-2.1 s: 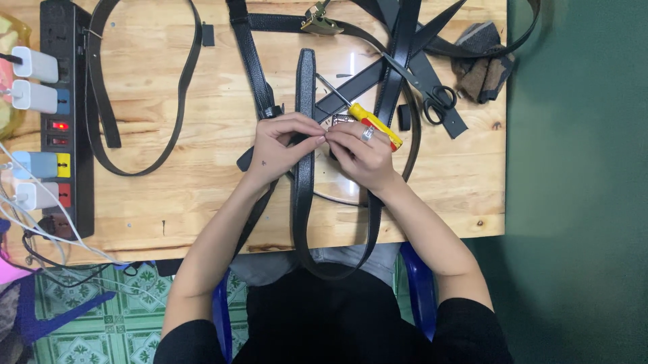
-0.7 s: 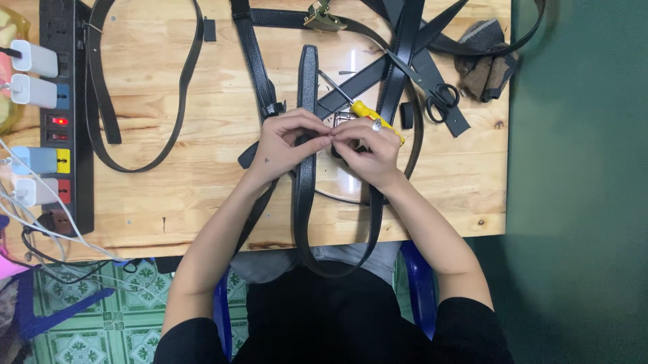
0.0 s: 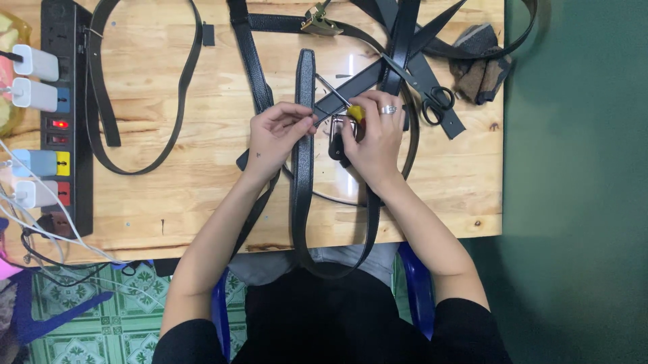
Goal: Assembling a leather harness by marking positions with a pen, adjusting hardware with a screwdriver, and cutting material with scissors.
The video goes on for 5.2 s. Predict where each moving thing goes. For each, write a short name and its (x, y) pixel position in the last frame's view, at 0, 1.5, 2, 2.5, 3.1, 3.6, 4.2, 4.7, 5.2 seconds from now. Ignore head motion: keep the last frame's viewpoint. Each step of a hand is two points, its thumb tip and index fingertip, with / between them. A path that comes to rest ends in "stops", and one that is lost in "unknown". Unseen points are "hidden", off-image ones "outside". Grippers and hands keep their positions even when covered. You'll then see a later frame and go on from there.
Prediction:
black scissors: (423, 93) (409, 31) (336, 68) (331, 63) (323, 67) (323, 68) (322, 70) (323, 64) (321, 70)
tiny dark leather piece: (314, 115) (299, 95) (304, 50) (300, 58) (299, 63) stops
left hand: (311, 119)/(310, 109) (296, 102)/(298, 89) (299, 54)/(300, 43) (300, 61)/(299, 54) (300, 60)/(300, 55) stops
right hand: (348, 117)/(352, 105) (406, 64)/(407, 60) (335, 98)/(346, 89) (336, 96)/(350, 87) (332, 96)/(348, 87) (336, 99)/(347, 90) (333, 98)/(346, 91) (329, 98)/(343, 88) (334, 103)/(343, 94)

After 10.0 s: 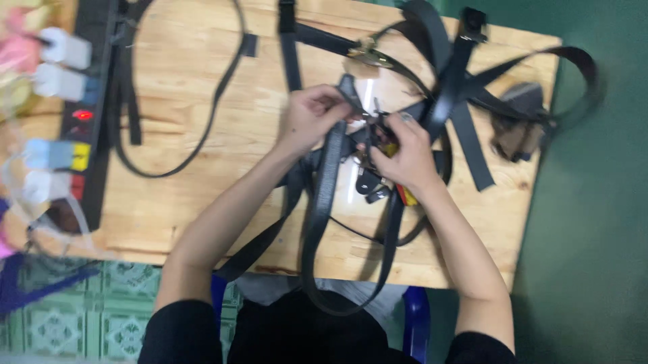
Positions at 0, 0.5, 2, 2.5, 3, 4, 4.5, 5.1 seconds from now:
black scissors: (364, 117) (374, 117) (369, 117) (367, 116) (372, 117) (377, 113) (369, 117) (368, 118)

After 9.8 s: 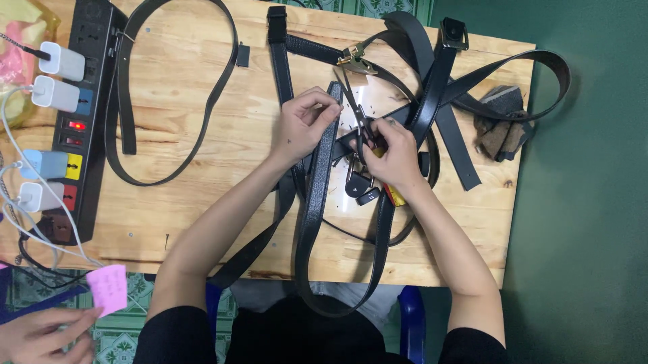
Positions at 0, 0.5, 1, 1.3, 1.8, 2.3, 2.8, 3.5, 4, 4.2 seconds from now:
pink paper note: (107, 289) (107, 289) (107, 289) (107, 289) (90, 298) (344, 146) (375, 118) (362, 118) (365, 116) (365, 113)
tiny dark leather piece: (340, 104) (329, 95) (341, 98) (343, 102) (343, 104) (346, 103) (349, 108) hidden hidden hidden
left hand: (337, 103)/(340, 106) (330, 99)/(332, 102) (341, 102)/(344, 96) (342, 107)/(344, 108) (342, 108)/(344, 108) (343, 106)/(344, 102) (346, 112)/(346, 109) (348, 112)/(351, 114) stops
right hand: (358, 147)/(369, 141) (363, 136)/(381, 132) (337, 164)/(348, 175) (191, 328)/(147, 321) (148, 319)/(102, 299) (341, 151)/(352, 134) (365, 124)/(378, 110) (379, 115)/(384, 96) (384, 113)/(389, 97) (384, 113)/(389, 97)

